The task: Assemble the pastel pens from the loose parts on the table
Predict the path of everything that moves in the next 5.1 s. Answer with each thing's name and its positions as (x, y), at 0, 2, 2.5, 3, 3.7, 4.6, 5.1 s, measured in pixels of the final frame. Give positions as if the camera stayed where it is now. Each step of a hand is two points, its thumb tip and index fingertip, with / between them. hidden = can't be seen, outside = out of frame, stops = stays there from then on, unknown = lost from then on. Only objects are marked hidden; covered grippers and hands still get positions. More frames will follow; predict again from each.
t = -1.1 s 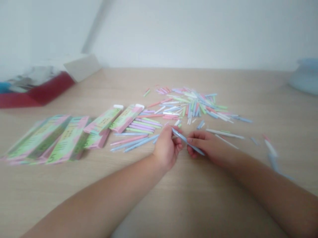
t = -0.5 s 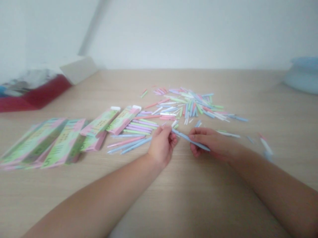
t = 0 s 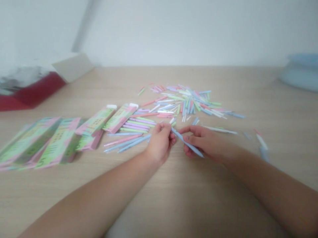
blue pen: (187, 142) (155, 135) stops
pink pen: hidden (150, 114) (125, 132) (132, 135) stops
pile of pastel pen parts: (185, 103) (185, 103) (185, 103) (185, 103) (190, 106) (208, 110) (204, 109)
left hand: (173, 123)/(169, 127) (203, 170)/(205, 159) unknown
right hand: (180, 137)/(178, 136) (147, 113)/(150, 115) (131, 128)/(136, 128) (142, 109)/(139, 107) (177, 114)/(174, 115) (243, 145)/(251, 145) (201, 128)/(204, 121)

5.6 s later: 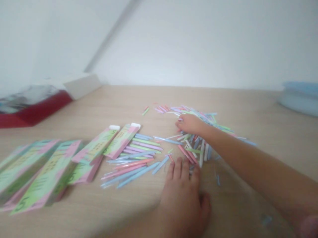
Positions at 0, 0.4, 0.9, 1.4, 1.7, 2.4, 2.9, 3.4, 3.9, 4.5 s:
purple tapered pen barrel: hidden hidden hidden hidden (201, 131) (222, 190) (228, 195) (230, 199) (239, 207) (231, 200)
small purple pen clicker: hidden hidden hidden hidden hidden hidden (214, 191) (217, 196) (222, 203) hidden
left hand: (213, 194)/(199, 163) (211, 194)/(198, 164) (212, 195)/(199, 165) (210, 195)/(199, 166) (200, 183)/(199, 171) (213, 196)/(218, 198) (209, 185)/(208, 191) (211, 192)/(212, 201) (213, 194)/(215, 208) (218, 210)/(215, 219)
right hand: (178, 123)/(181, 123) (178, 121)/(179, 117) (178, 122)/(179, 117) (174, 124)/(174, 119) (192, 133)/(197, 146) (217, 198)/(227, 211) (219, 198)/(226, 206) (219, 199)/(224, 207) (229, 213)/(220, 207) (223, 208)/(220, 207)

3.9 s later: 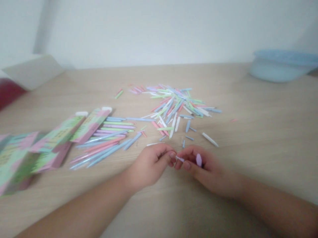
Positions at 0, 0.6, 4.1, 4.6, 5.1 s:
purple tapered pen barrel: (199, 160) (195, 157) (185, 148) stops
purple pen tube: hidden (179, 161) hidden hidden (177, 177)
left hand: (174, 154)/(176, 164) (178, 165)/(176, 171) unknown

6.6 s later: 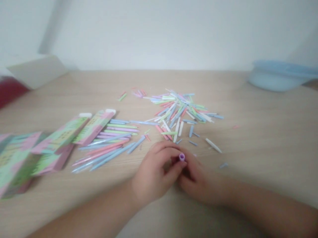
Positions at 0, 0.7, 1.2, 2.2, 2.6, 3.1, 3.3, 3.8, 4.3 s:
purple tapered pen barrel: (186, 153) (184, 153) (185, 151) (180, 161) (181, 163) (182, 163) stops
purple pen tube: (182, 157) (167, 159) (168, 157) (171, 164) hidden hidden hidden hidden hidden
left hand: (181, 161)/(184, 156) (175, 155)/(169, 166) (165, 148)/(168, 164) (177, 165)/(179, 163) (178, 165)/(181, 164) (179, 166)/(182, 166) (178, 167)/(182, 166) (178, 168)/(183, 165) (180, 169)/(183, 165)
right hand: (177, 172)/(168, 150) (183, 154)/(183, 157) (189, 149)/(187, 149) (201, 138)/(203, 142) (189, 136)/(181, 130) (184, 142)/(176, 132) (183, 137)/(177, 132) (168, 121)/(160, 115) (149, 113)/(148, 111)

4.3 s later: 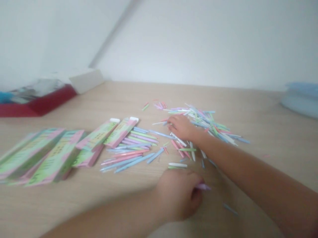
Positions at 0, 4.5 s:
left hand: (198, 193)/(202, 189) (203, 200)/(206, 199)
right hand: (169, 126)/(167, 124) (150, 117)/(148, 115)

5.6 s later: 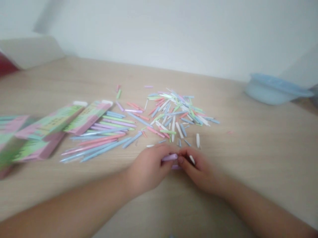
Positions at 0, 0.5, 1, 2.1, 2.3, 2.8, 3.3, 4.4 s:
purple pen tube: (170, 157) (169, 156) (168, 156) (164, 150) (163, 149) stops
thin white ink refill: (192, 159) hidden hidden (204, 156) (197, 153) (197, 150) (196, 151) (195, 151)
left hand: (172, 159)/(179, 157) (170, 157)/(171, 159) (170, 158)/(171, 158) (172, 151)/(169, 157) (173, 149)/(168, 156) (171, 146)/(165, 156) (171, 145)/(167, 155) (171, 147)/(169, 156)
right hand: (178, 158)/(174, 160) outside outside (206, 144)/(188, 154) (193, 143)/(187, 155) (190, 150)/(189, 149) stops

